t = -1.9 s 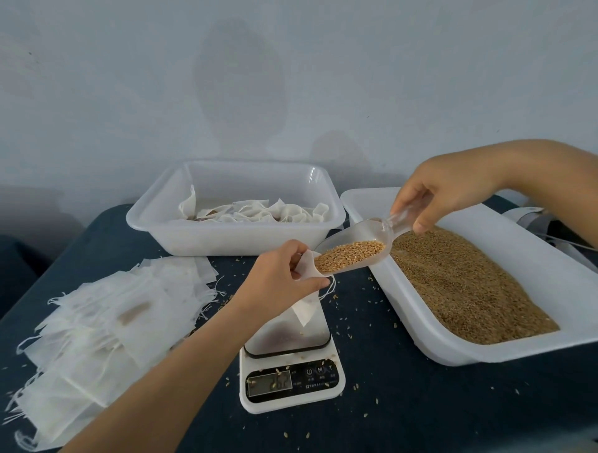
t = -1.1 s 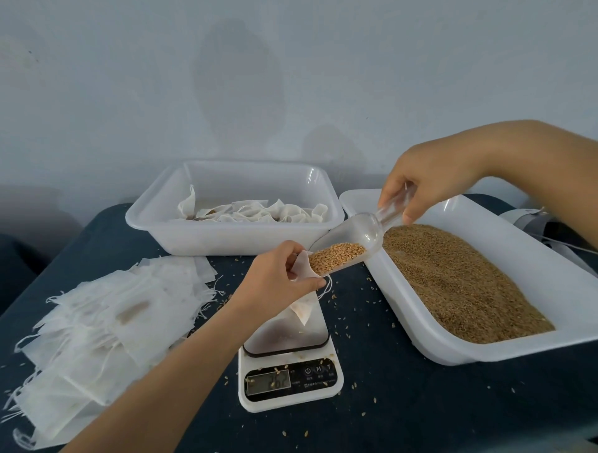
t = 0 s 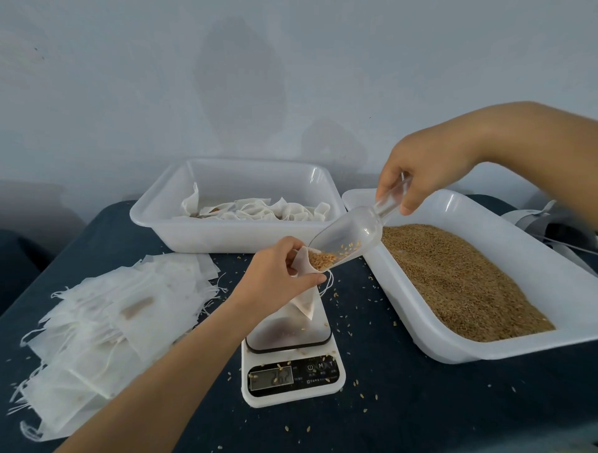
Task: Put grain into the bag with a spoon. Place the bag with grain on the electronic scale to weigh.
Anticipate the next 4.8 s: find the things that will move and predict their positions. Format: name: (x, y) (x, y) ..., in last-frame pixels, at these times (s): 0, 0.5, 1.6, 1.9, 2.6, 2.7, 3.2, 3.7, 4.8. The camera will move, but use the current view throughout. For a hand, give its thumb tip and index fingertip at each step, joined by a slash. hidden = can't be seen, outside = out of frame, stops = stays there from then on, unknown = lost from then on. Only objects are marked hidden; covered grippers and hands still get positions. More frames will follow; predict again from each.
clear plastic scoop: (358, 231) (361, 236) (447, 279) (432, 284) stops
white drawstring filter bag: (306, 288) (302, 280) (312, 243) (325, 224) (312, 202) (311, 201) (288, 231) (287, 243) (282, 297)
left hand: (327, 274)/(308, 249) (322, 265)/(304, 243) (326, 222)/(312, 225) (318, 196)/(318, 203) (296, 191)/(295, 193) (301, 206)/(305, 197) (275, 225)/(287, 221) (289, 246)/(292, 237) (267, 288)/(268, 278)
right hand: (398, 213)/(375, 205) (405, 231)/(384, 224) (451, 291)/(461, 290) (416, 242)/(421, 226) (301, 183)/(316, 182) (296, 182)/(315, 181) (295, 213)/(306, 219) (296, 222)/(299, 228) (287, 290)/(295, 286)

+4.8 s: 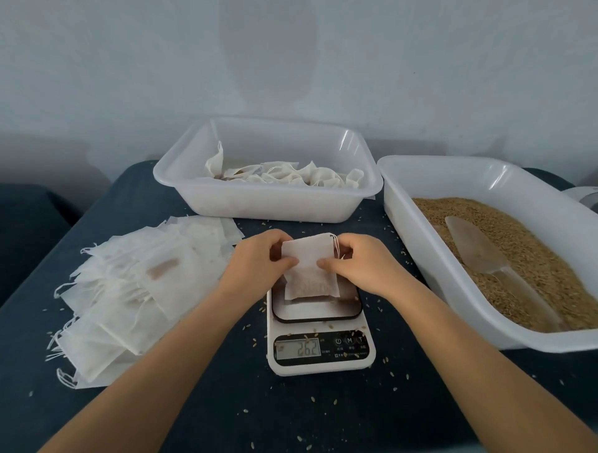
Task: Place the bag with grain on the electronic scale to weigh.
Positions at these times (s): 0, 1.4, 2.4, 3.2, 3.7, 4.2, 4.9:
white drawstring filter bag: (310, 267) (311, 271) (309, 270) (310, 211) (305, 210) (309, 208) (304, 173)
left hand: (294, 256)/(296, 247) (293, 243)/(288, 231) (299, 247)/(289, 233) (309, 215)/(311, 200) (306, 215)/(313, 208) (311, 210)/(311, 197) (294, 175)/(297, 171)
right hand: (315, 260)/(323, 256) (328, 249)/(334, 254) (314, 255)/(320, 231) (325, 191)/(320, 171) (324, 189)/(322, 162) (308, 210)/(307, 204) (294, 134)/(289, 133)

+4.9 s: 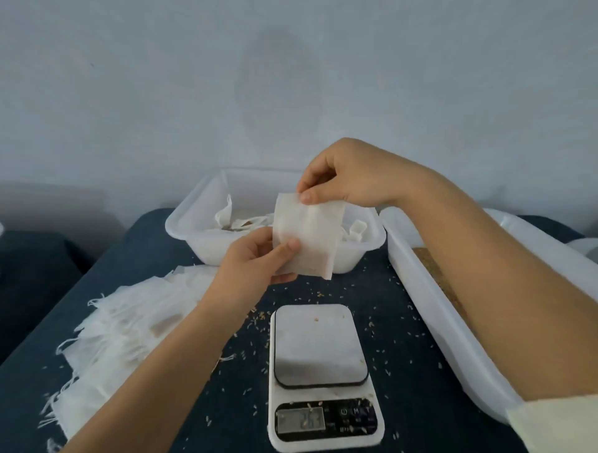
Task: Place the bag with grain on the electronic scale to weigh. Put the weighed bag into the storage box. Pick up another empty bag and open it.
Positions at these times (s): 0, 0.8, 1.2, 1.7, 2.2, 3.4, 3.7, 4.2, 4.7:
white drawstring filter bag: (307, 235) (278, 200) (270, 218) hidden hidden hidden hidden hidden hidden
white drawstring filter bag: (166, 325) (166, 325) (166, 325) (166, 325) (166, 325) (175, 315) (171, 311) (186, 309) (201, 308)
left hand: (297, 238)/(300, 232) (226, 256)/(226, 251) (221, 263)/(223, 258) (197, 268)/(199, 263) (139, 307)/(141, 300) (143, 308)/(144, 315) (139, 300)/(144, 308) (168, 294)/(151, 311) (203, 279)/(180, 298)
right hand: (298, 198)/(293, 198) (282, 181)/(277, 185) (278, 206)/(271, 209) (278, 189)/(270, 192) (188, 301)/(185, 291) (184, 320)/(189, 321) (185, 314)/(195, 317) (184, 296)/(190, 262) (207, 289)/(216, 288)

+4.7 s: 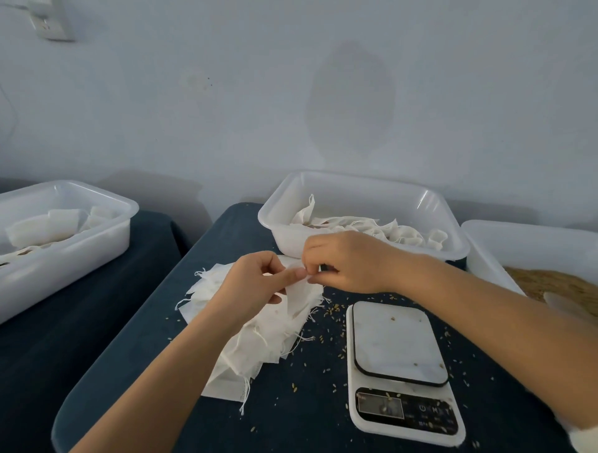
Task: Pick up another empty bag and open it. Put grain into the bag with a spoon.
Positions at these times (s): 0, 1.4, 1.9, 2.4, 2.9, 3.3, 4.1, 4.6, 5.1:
clear plastic scoop: (570, 308) (570, 308) outside outside outside outside outside outside outside
white drawstring filter bag: (302, 290) (430, 305) (465, 324) (449, 319) (480, 331) stops
left hand: (306, 265)/(282, 279) (467, 303)/(448, 288) (513, 325)/(490, 305) (492, 318)/(476, 298) (529, 332)/(508, 311) stops
right hand: (308, 275)/(316, 275) (484, 268)/(473, 264) outside outside outside outside outside outside outside

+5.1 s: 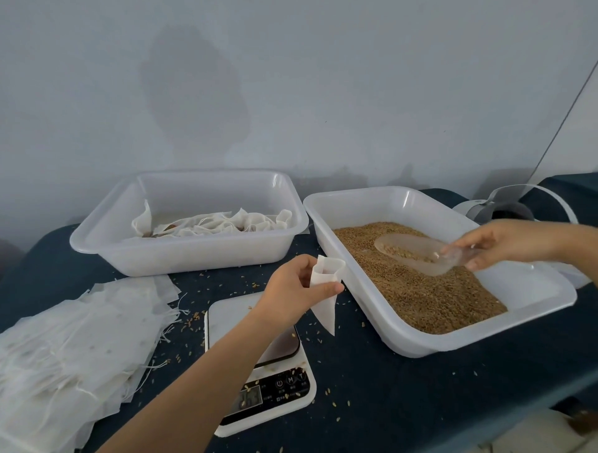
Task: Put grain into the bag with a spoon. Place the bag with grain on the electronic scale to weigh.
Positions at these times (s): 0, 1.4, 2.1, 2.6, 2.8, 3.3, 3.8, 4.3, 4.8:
clear plastic scoop: (428, 255) (383, 241) (375, 233) (373, 232) (374, 234) (408, 234) (422, 275) (414, 289) (414, 289)
white drawstring filter bag: (325, 292) (330, 294) (328, 291) (326, 289) (323, 288) (310, 269) (303, 251) (270, 225) (249, 247)
left hand: (344, 284)/(328, 268) (355, 286)/(334, 268) (351, 283)/(330, 266) (346, 278)/(326, 269) (343, 275)/(323, 266) (323, 251)/(309, 248) (308, 219)/(297, 235) (267, 192)/(261, 212) (234, 239)/(234, 239)
right hand: (465, 271)/(438, 256) (418, 230)/(395, 232) (412, 213)/(386, 217) (411, 210)/(386, 213) (413, 219)/(389, 220) (432, 257)/(418, 239) (442, 300)/(440, 292) (254, 242)/(266, 241) (253, 217)/(247, 226)

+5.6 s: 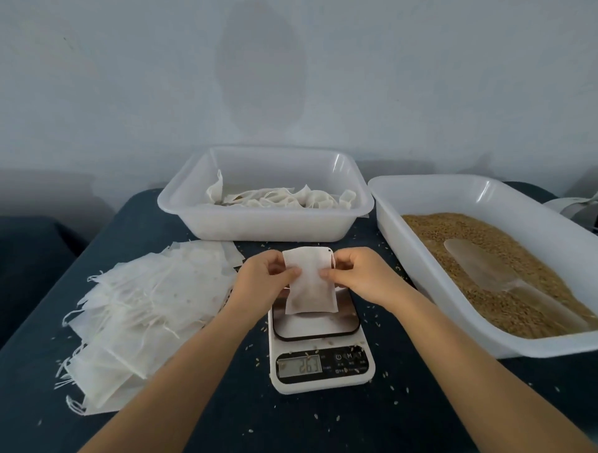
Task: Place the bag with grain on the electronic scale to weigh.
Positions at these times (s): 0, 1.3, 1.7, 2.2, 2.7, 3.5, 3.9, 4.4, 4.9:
white drawstring filter bag: (310, 280) (309, 282) (310, 281) (314, 277) (323, 245) (322, 242) (319, 242) (314, 190) (303, 134)
left hand: (299, 267)/(298, 264) (286, 259)/(278, 250) (296, 248)/(288, 245) (302, 246)/(301, 242) (315, 215)/(313, 207) (315, 230)/(310, 215) (313, 227)/(316, 216) (313, 204)/(311, 192) (283, 145)/(280, 138)
right hand: (318, 272)/(318, 273) (324, 260)/(327, 255) (315, 253)/(316, 243) (324, 244)/(319, 236) (324, 216)/(319, 204) (329, 212)/(326, 214) (316, 221)/(311, 211) (303, 163)/(300, 162) (297, 112)/(291, 113)

